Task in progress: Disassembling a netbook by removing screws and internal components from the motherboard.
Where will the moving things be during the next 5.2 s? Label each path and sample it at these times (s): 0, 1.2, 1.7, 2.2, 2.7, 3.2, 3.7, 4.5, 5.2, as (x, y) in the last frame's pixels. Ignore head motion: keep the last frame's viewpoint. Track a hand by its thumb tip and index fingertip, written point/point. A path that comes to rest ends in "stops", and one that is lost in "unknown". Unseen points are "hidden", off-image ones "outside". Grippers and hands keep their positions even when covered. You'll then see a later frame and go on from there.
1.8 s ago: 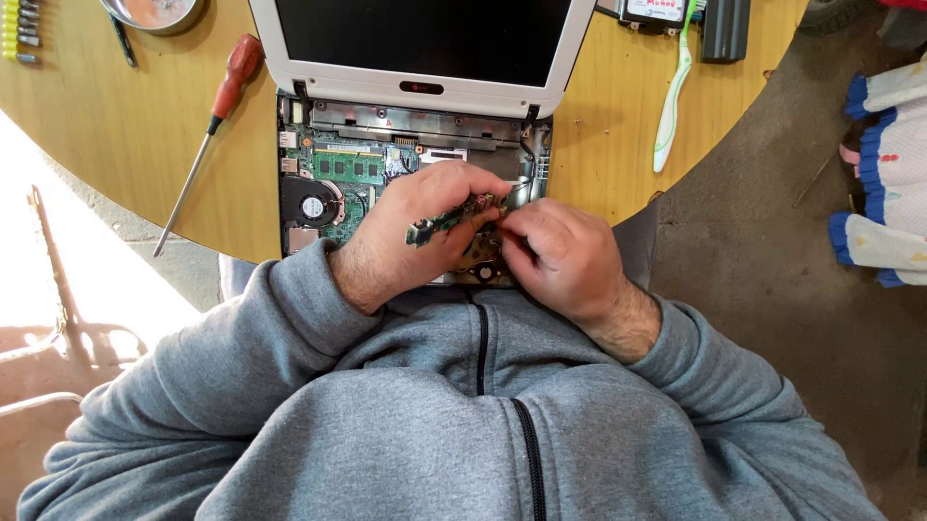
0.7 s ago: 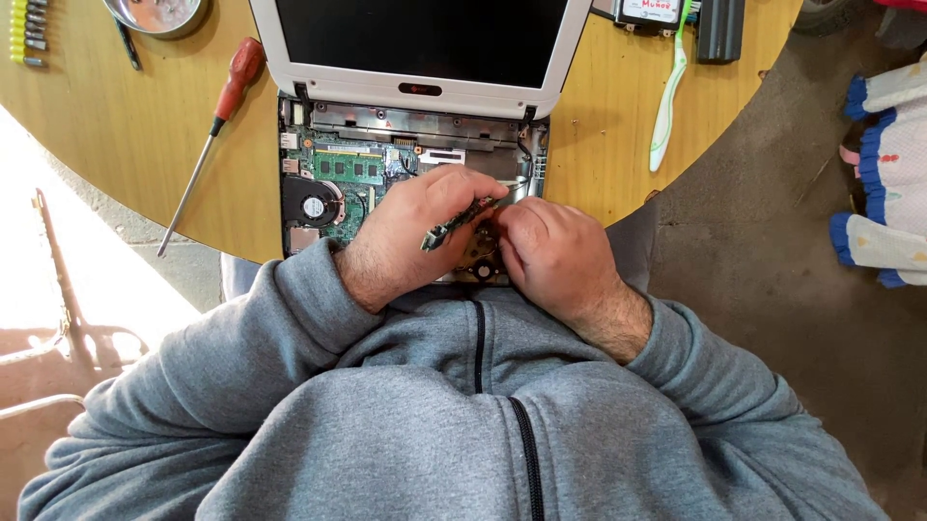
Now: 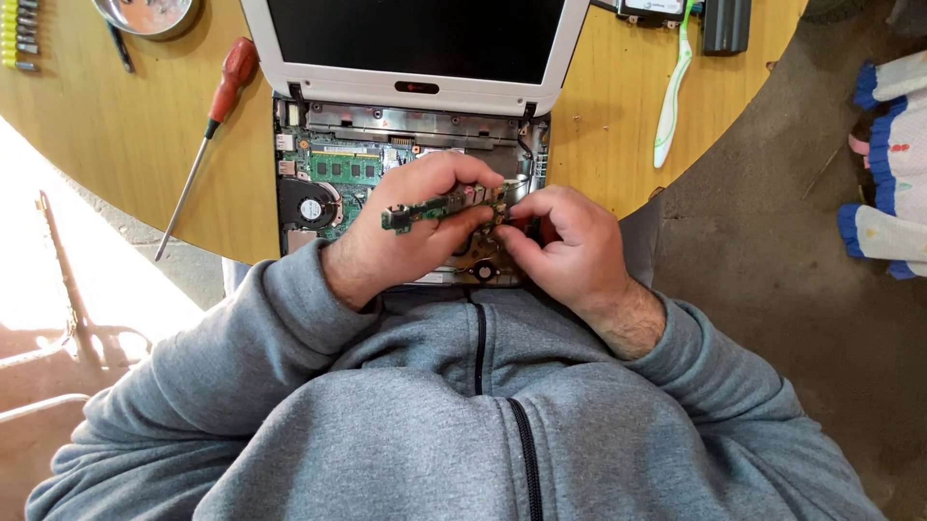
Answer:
small green circuit board with cable: (446, 207) (445, 221) (446, 222) (452, 242) (479, 257) (473, 256) (444, 232) (503, 188) (499, 186)
left hand: (490, 204)/(494, 178) (492, 219)/(492, 191) (490, 216)/(489, 188) (496, 225)/(501, 201) (494, 212)/(501, 199) (493, 207)/(508, 211) (489, 202)/(500, 189) (408, 216)/(430, 198) (406, 227)/(393, 238)
right hand: (500, 223)/(516, 206) (493, 229)/(506, 216) (492, 225)/(507, 213) (500, 211)/(514, 211) (504, 208)/(515, 209) (504, 210)/(512, 206) (508, 220)/(514, 212) (522, 215)/(535, 209) (523, 216)/(539, 209)

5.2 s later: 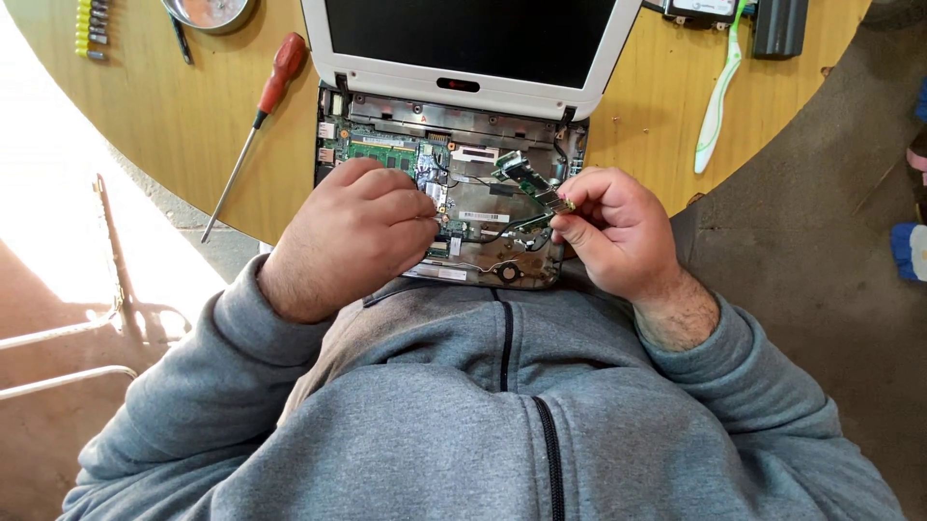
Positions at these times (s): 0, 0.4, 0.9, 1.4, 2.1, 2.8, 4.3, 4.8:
small green circuit board with cable: (535, 185) (533, 180) (527, 176) (534, 142) stops
right hand: (556, 216)/(573, 210) (558, 214)/(572, 203) (549, 217)/(567, 204) (475, 244)/(476, 230) (453, 233)/(469, 232) (460, 234)/(473, 230) (460, 232)/(463, 224) (464, 238)/(462, 227)

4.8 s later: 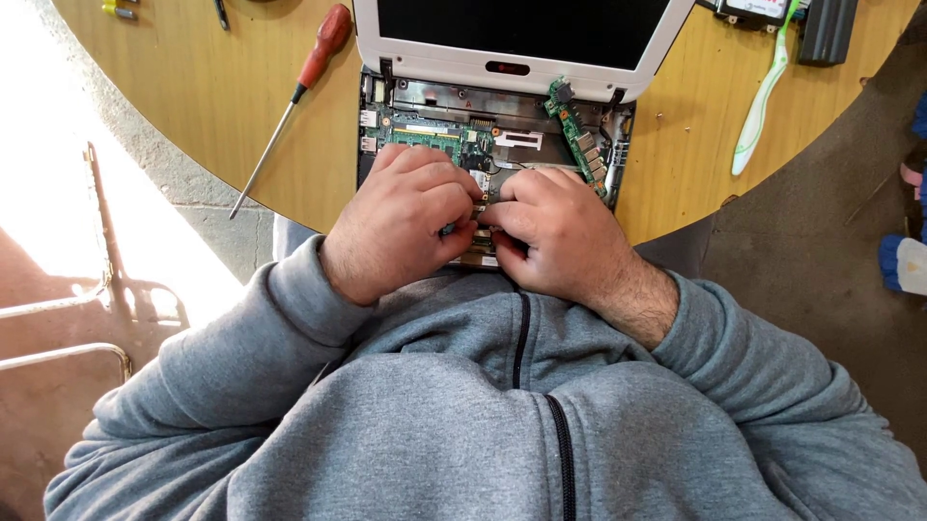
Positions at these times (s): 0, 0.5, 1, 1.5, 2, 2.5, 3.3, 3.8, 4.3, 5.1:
small green circuit board with cable: (577, 136) (577, 136) (577, 136) (577, 136) (577, 136) (577, 136) (580, 157) (572, 153) (561, 138) (427, 194)
left hand: (474, 213)/(452, 222) (428, 198)/(445, 189) (428, 201)/(445, 189) (430, 202)/(446, 193) (433, 204)/(450, 196) (450, 220)/(455, 200) (483, 239)/(474, 211) (496, 251)/(489, 220) (558, 231)/(555, 162) (497, 225)/(508, 187)
right hand: (494, 231)/(494, 220) (492, 226)/(490, 217) (487, 222)/(499, 216) (502, 230)/(492, 218) (492, 233)/(500, 218) (496, 214)/(492, 202) (619, 204)/(647, 187) (607, 195)/(631, 149) (625, 225)/(633, 212) (586, 260)/(597, 232)

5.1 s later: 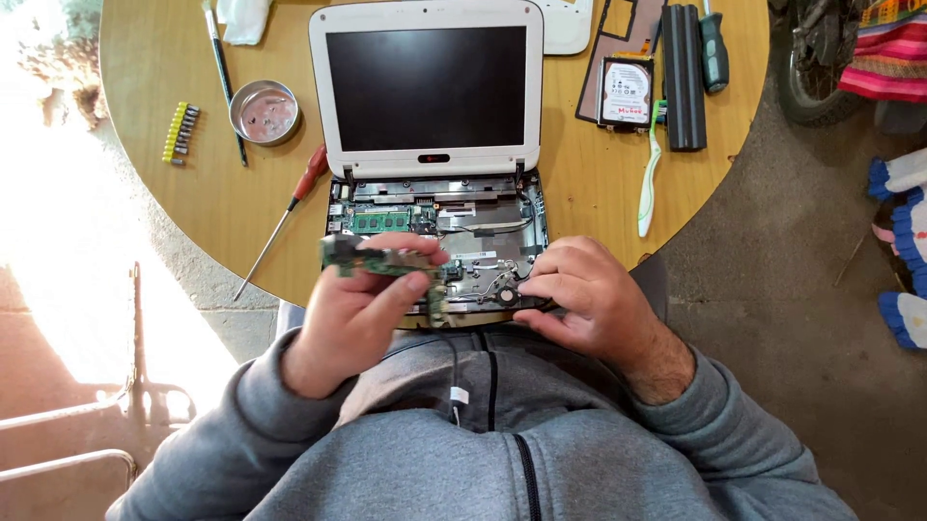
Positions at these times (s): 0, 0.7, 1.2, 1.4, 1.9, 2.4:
small green circuit board with cable: (388, 265) (333, 268) (366, 283) (369, 277) (366, 270) (345, 304)
white netbook: (433, 174) (433, 174) (436, 191) (445, 188) stops
left hand: (428, 278)/(437, 251) (364, 279)/(375, 259) (392, 295)/(400, 275) (395, 290)/(402, 269) (401, 287)/(411, 258) (381, 314)/(389, 285)
right hand: (514, 310)/(521, 288) (548, 103)/(566, 35) (554, 119)/(573, 100) (560, 114)/(582, 89) (564, 267)/(586, 227) (520, 322)/(535, 314)

